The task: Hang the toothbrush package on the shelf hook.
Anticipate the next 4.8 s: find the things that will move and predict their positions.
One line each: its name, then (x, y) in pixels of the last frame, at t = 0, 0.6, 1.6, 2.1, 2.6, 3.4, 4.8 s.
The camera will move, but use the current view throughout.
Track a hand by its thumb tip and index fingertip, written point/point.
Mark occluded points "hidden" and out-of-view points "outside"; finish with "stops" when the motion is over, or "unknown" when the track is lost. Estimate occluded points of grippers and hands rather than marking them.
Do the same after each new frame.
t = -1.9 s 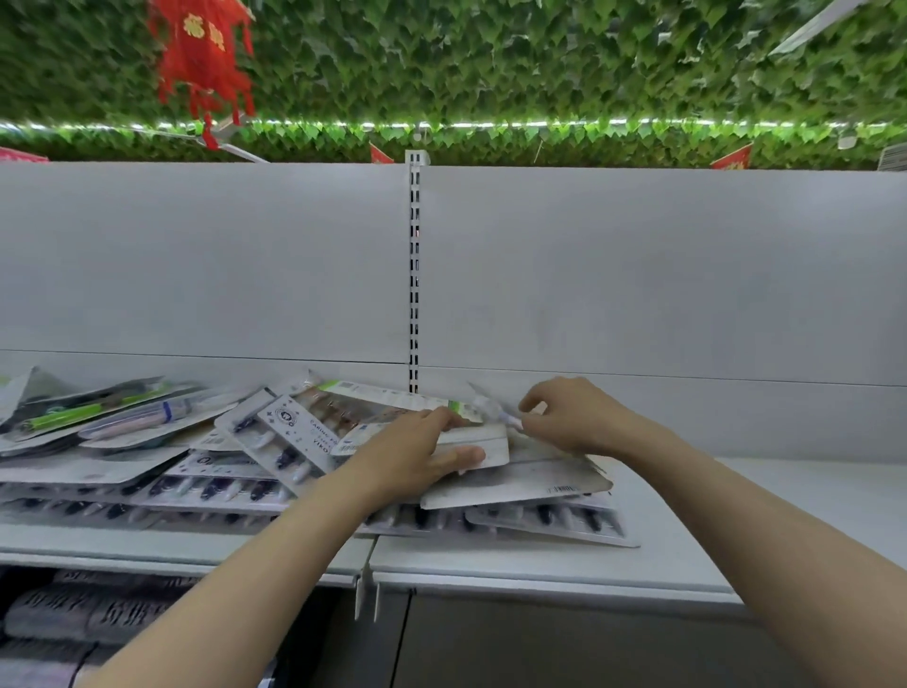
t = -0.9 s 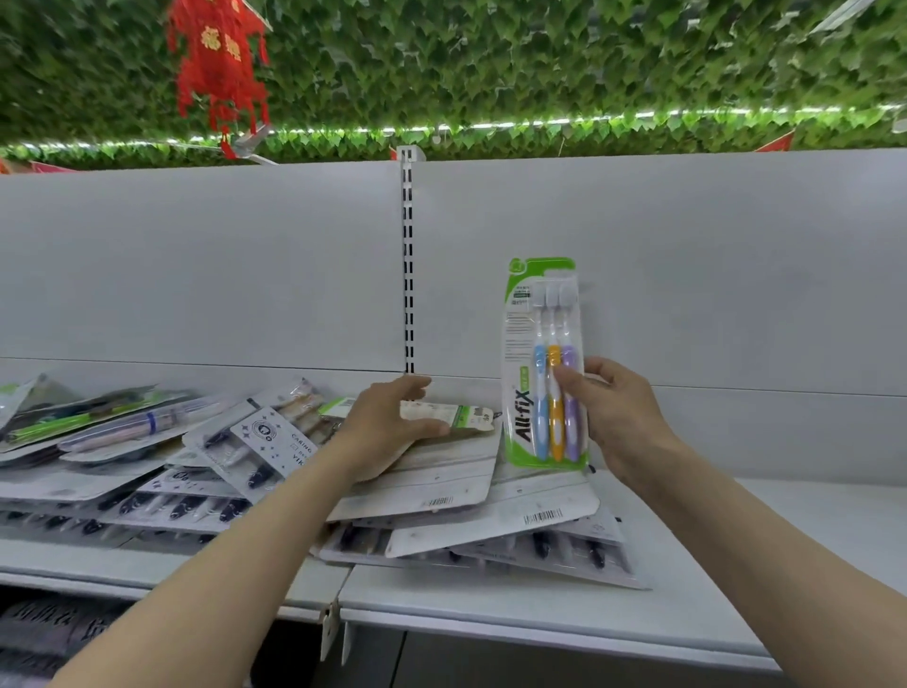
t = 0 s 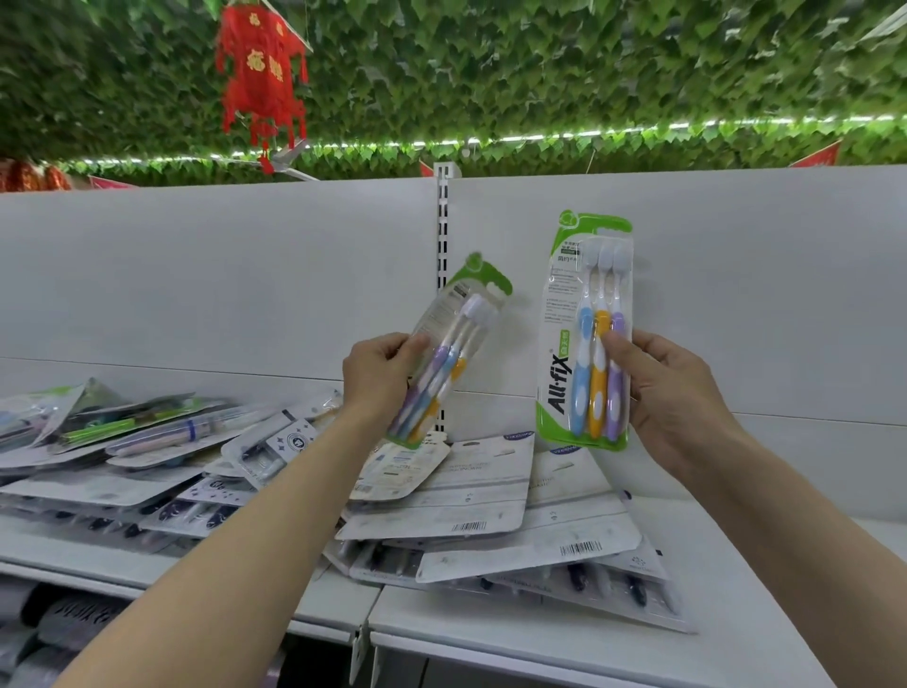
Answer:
green All-fix three-toothbrush pack: (587, 331) (348, 433) outside outside outside outside outside
green All-fix three-toothbrush pack: (448, 352) (321, 433) outside outside outside outside outside
left hand: (423, 334)/(430, 355) (237, 410)/(258, 443) outside outside outside outside outside
right hand: (606, 329)/(594, 335) (353, 423)/(357, 422) outside outside outside outside outside

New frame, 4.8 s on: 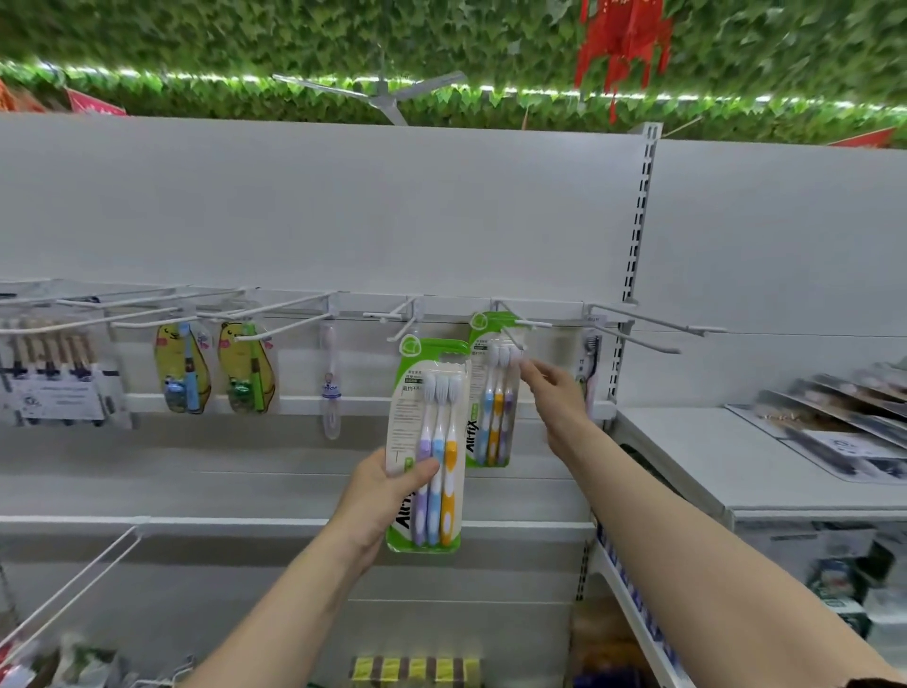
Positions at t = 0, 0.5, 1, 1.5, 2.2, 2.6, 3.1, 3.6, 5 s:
green All-fix three-toothbrush pack: (428, 444) (476, 429) (487, 419) (497, 404) (493, 397) (496, 390) (496, 390) hidden hidden
left hand: (438, 464)/(433, 448) (486, 447)/(478, 431) (479, 467)/(473, 452) (496, 441)/(485, 431) (493, 452)/(465, 451) (637, 465)/(583, 421) outside outside outside
right hand: (521, 361)/(522, 364) (506, 373)/(498, 373) (512, 376)/(508, 371) (517, 358)/(513, 357) (525, 392)/(536, 384) (748, 428)/(736, 384) outside outside outside

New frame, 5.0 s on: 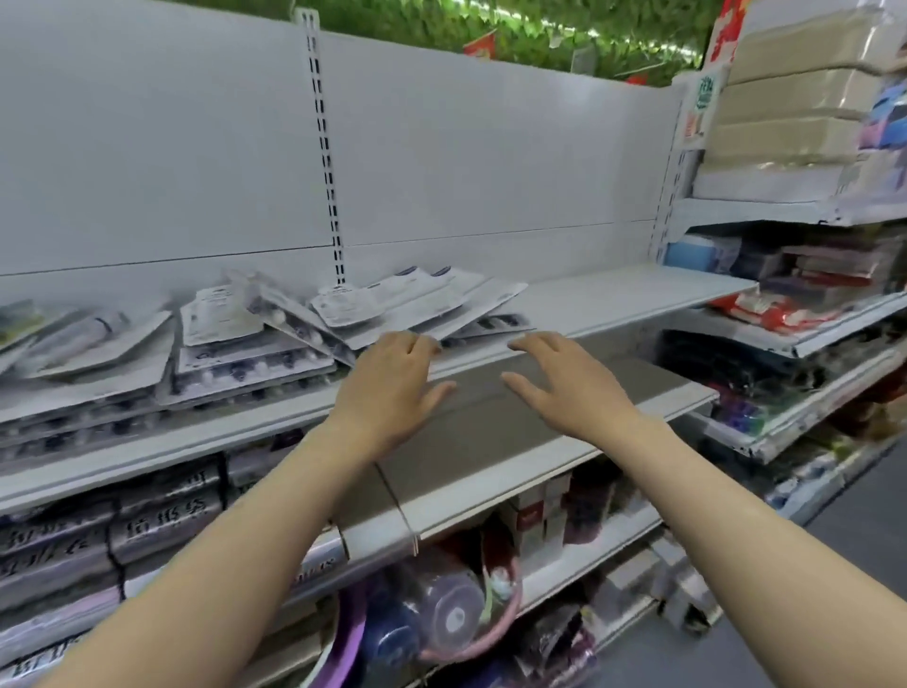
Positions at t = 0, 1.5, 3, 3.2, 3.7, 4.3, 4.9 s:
white and navy six-toothbrush pack: (408, 302) (458, 252) (447, 214) (461, 213) (510, 208) (521, 223) (555, 222)
white and navy six-toothbrush pack: (468, 306) (468, 306) (468, 306) (468, 306) (468, 306) (471, 301) (487, 279)
left hand: (452, 383)/(436, 350) (447, 279)/(402, 237) (425, 235)/(372, 191) (434, 231)/(386, 182) (430, 264)/(380, 251) (450, 294)/(397, 284) (461, 285)/(446, 278)
right hand: (504, 371)/(512, 339) (493, 265)/(492, 248) (498, 230)/(493, 228) (501, 228)/(490, 225) (529, 232)/(531, 232) (541, 245)/(538, 247) (574, 245)/(571, 245)

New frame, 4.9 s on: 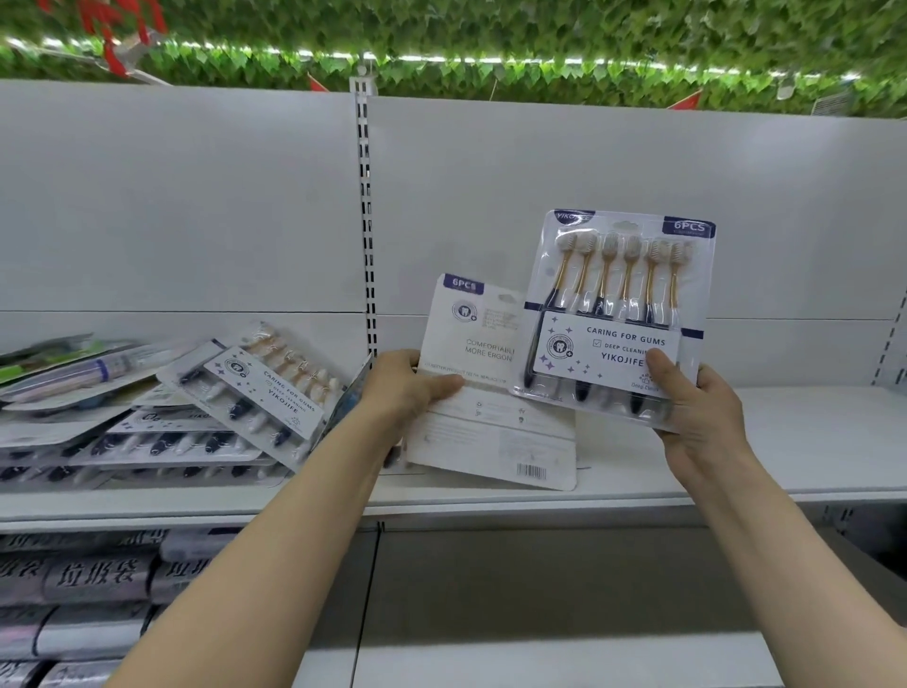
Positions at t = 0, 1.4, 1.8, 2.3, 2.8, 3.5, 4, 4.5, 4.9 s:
white and navy six-toothbrush pack: (496, 383) hidden hidden hidden hidden hidden hidden outside outside
right hand: (649, 353)/(652, 351) outside outside outside unknown

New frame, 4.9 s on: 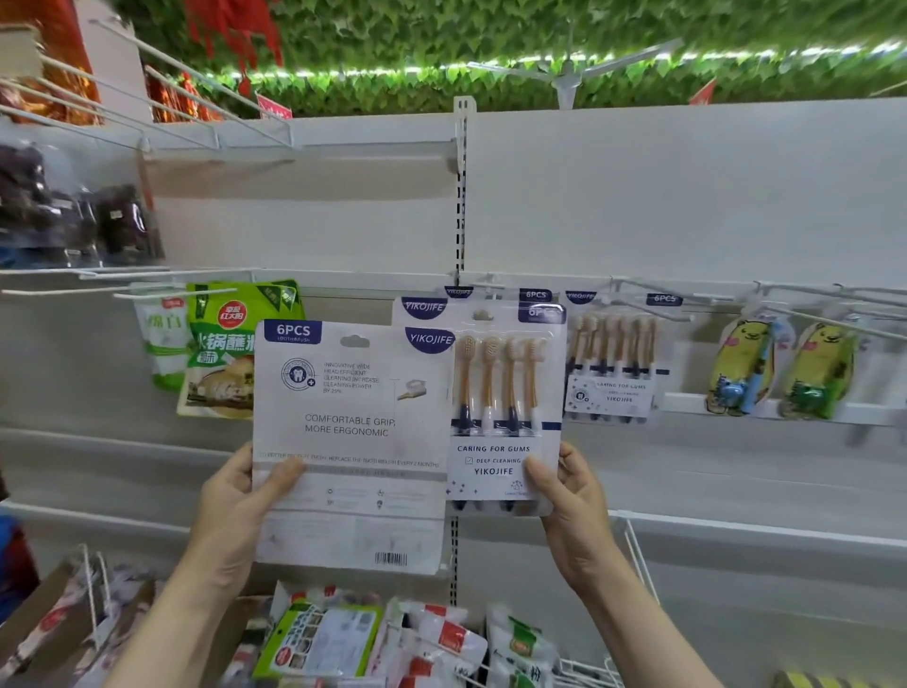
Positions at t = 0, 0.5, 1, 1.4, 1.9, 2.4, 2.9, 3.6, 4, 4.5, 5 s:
white and navy six-toothbrush pack: (489, 404) (484, 383) (457, 387) (457, 387) (457, 387) (457, 387) (457, 387) (457, 387) hidden hidden hidden
white and navy six-toothbrush pack: (353, 447) (365, 438) (363, 440) (398, 450) (425, 488) (472, 456) (477, 414) (486, 380) (482, 359) (489, 356) (484, 362)
left hand: (301, 467)/(299, 442) (321, 457)/(314, 438) (329, 459)/(317, 447) (415, 483)/(401, 452) (414, 511)/(379, 442) (432, 512)/(402, 481) (439, 478)/(413, 447) (453, 439)/(434, 421) (453, 412)/(437, 398) (461, 409)/(446, 398) (484, 451)/(456, 423)
right hand: (521, 462)/(528, 446) (516, 420)/(525, 417) (496, 414)/(527, 390) (394, 448)/(407, 426) (475, 460)/(465, 463) (530, 396)/(518, 404) (540, 363)/(542, 353) (536, 337)/(542, 336) (524, 326)/(530, 327) (531, 326)/(538, 328) (573, 414)/(597, 396)

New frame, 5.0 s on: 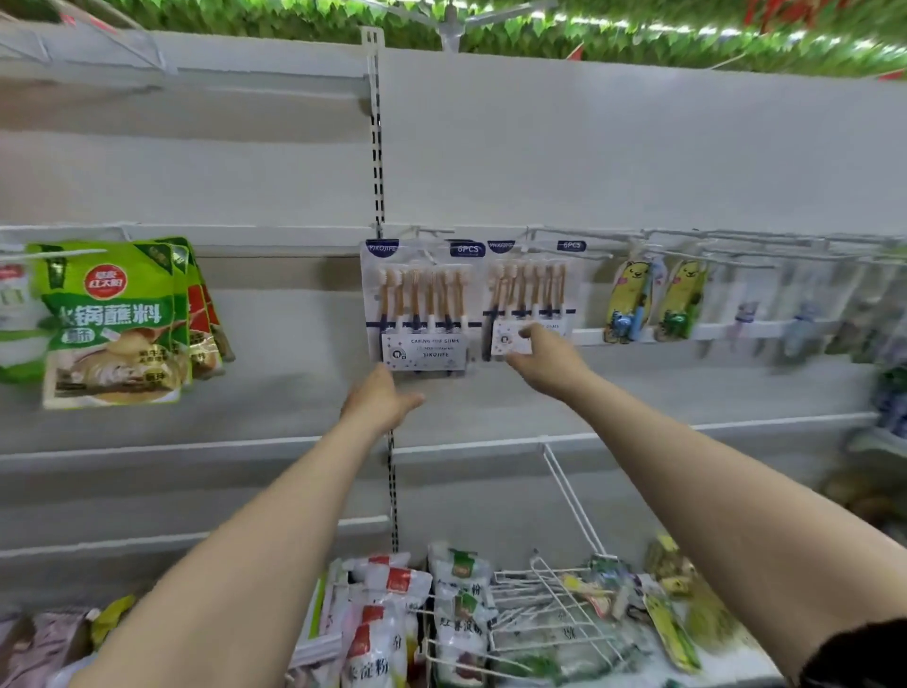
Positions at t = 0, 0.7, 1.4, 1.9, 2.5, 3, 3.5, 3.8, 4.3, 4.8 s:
left hand: (429, 395)/(395, 374) (742, 446)/(716, 388) outside outside outside outside outside outside outside outside
right hand: (506, 351)/(523, 333) (850, 450)/(851, 411) outside outside outside outside outside outside outside outside

